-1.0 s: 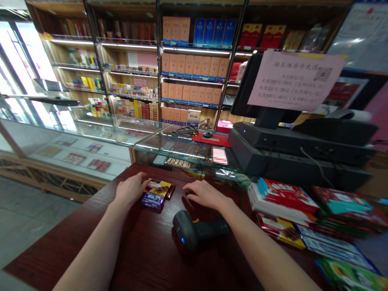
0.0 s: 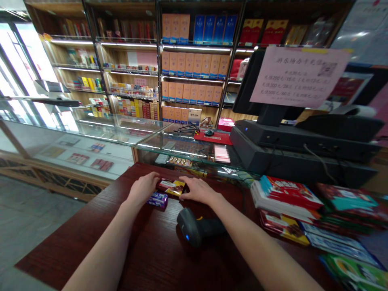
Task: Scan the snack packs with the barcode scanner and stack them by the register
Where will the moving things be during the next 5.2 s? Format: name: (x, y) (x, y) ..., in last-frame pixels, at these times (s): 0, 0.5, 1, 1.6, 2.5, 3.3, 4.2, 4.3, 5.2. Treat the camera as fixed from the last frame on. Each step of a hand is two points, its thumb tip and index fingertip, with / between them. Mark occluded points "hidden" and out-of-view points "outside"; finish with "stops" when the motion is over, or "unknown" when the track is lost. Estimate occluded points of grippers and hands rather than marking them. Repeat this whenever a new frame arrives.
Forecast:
maroon and yellow chocolate snack pack: (171, 188) (177, 183) (212, 185) (223, 193) (215, 195) (218, 192) (219, 190) (220, 190) (214, 191)
left hand: (158, 178)/(159, 178) (163, 176)/(166, 174) (189, 186)/(191, 176) (192, 193)/(198, 177) (192, 197)/(197, 177) (195, 190)/(200, 179) (196, 186)/(194, 171) (197, 190)/(195, 170) (193, 196)/(199, 175)
right hand: (180, 199)/(179, 178) (187, 194)/(187, 174) (220, 200)/(220, 178) (231, 210)/(232, 189) (227, 210)/(230, 186) (230, 203)/(228, 187) (230, 196)/(225, 192) (230, 196)/(225, 192) (224, 199)/(219, 192)

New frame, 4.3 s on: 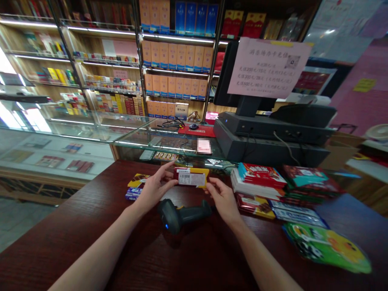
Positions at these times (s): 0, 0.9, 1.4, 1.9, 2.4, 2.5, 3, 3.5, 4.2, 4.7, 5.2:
black handheld barcode scanner: (182, 215) (182, 215) (182, 215) (182, 215) (180, 215) (180, 215) (178, 215) (186, 201) (187, 200) (182, 210) (172, 216)
maroon and yellow chocolate snack pack: (192, 178) (186, 179) (184, 179) (177, 174) (172, 172) (171, 172) (170, 171) stops
left hand: (176, 181)/(174, 162) (173, 187)/(177, 166) (171, 186)/(175, 168) (165, 182)/(168, 164) (160, 179)/(163, 162) (160, 179)/(163, 162) (158, 178)/(161, 162) (156, 177)/(159, 161) stops
right hand: (207, 183)/(204, 181) (201, 187)/(198, 181) (200, 191)/(198, 178) (199, 196)/(199, 178) (190, 228)/(186, 194) (190, 228)/(185, 196) (187, 225)/(178, 205) (195, 210)/(187, 190) (197, 208)/(189, 189) (191, 217)/(183, 198) (181, 224)/(173, 205)

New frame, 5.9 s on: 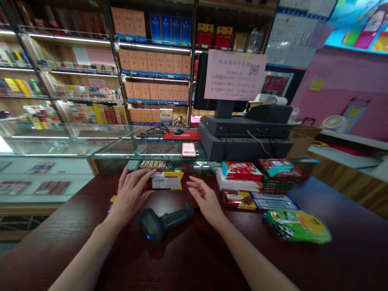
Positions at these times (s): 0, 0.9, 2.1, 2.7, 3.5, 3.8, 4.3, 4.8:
maroon and yellow chocolate snack pack: (166, 181) (183, 183) (240, 190) (257, 197) (250, 199) (251, 200) (246, 200) (235, 198)
left hand: (151, 187)/(154, 170) (162, 189)/(162, 166) (209, 185)/(210, 183) (226, 196)/(227, 190) (227, 201)/(227, 195) (227, 201)/(226, 194) (222, 199)/(222, 192) (200, 190)/(202, 185)
right hand: (191, 189)/(189, 179) (193, 188)/(192, 185) (243, 190)/(236, 183) (257, 199)/(249, 190) (256, 204)/(245, 192) (256, 204)/(246, 195) (253, 197)/(244, 194) (232, 194)/(224, 190)

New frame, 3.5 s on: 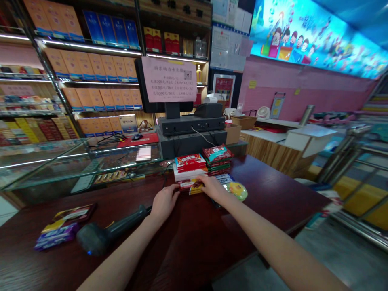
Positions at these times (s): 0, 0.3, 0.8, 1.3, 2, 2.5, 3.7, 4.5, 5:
maroon and yellow chocolate snack pack: (190, 184) (190, 185) (186, 186) (176, 187) stops
maroon and yellow chocolate snack pack: (70, 217) (70, 217) (70, 217) (70, 217) (70, 217) (70, 217) (61, 219) (88, 191) (110, 189)
left hand: (178, 192)/(179, 187) (177, 192)/(178, 187) (172, 192)/(174, 185) (148, 190)/(152, 185) (92, 198)/(98, 193) (67, 209)/(73, 203) (47, 218)/(54, 216) (71, 201)/(76, 191) (96, 202)/(99, 190)
right hand: (203, 187)/(194, 180) (202, 187)/(196, 182) (198, 183)/(192, 182) (180, 184)/(175, 183) (147, 192)/(141, 191) (123, 198)/(117, 198) (82, 224)/(83, 205) (114, 198)/(108, 179) (138, 196)/(127, 177)

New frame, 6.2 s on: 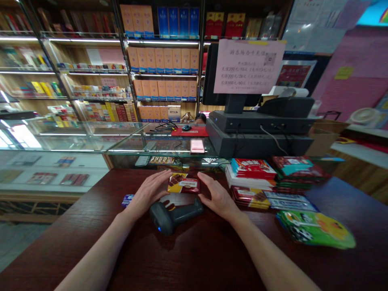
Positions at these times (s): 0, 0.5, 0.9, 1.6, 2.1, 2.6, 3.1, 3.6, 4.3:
black handheld barcode scanner: (173, 217) (173, 217) (173, 217) (173, 217) (173, 217) (173, 217) (171, 218) (175, 207) (184, 190)
maroon and yellow chocolate snack pack: (184, 184) (176, 180) (182, 178) (180, 180) (179, 178) (170, 173) (164, 170) stops
left hand: (168, 193)/(172, 174) (161, 178)/(165, 171) (167, 187)/(164, 164) (169, 189)/(168, 168) (168, 189)/(168, 169) (160, 183)/(158, 165) (153, 181)/(152, 163) stops
right hand: (202, 194)/(198, 174) (192, 190)/(190, 182) (198, 177)/(197, 187) (197, 180)/(195, 179) (196, 182)/(194, 177) (192, 194)/(190, 180) (181, 227)/(172, 203) (181, 218)/(175, 197) (189, 202)/(186, 187)

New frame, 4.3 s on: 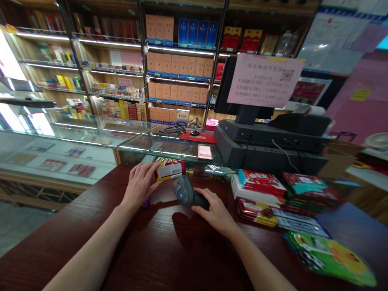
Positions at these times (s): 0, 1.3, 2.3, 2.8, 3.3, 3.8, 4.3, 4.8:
black handheld barcode scanner: (190, 195) (172, 221) (176, 218) stops
maroon and yellow chocolate snack pack: (172, 170) (173, 171) (179, 178) (183, 181) (182, 182) (185, 181) stops
left hand: (159, 179)/(161, 162) (161, 180)/(161, 163) (165, 183)/(168, 167) (169, 187)/(173, 171) (166, 186)/(174, 168) (168, 183)/(171, 168) (172, 181)/(172, 171) (172, 179)/(171, 177)
right hand: (194, 207)/(192, 192) (178, 233)/(173, 210) (201, 191)/(201, 179) (197, 194)/(198, 179) (196, 195)/(195, 181) (198, 193)/(196, 180) (199, 188)/(198, 177) (201, 185)/(200, 177)

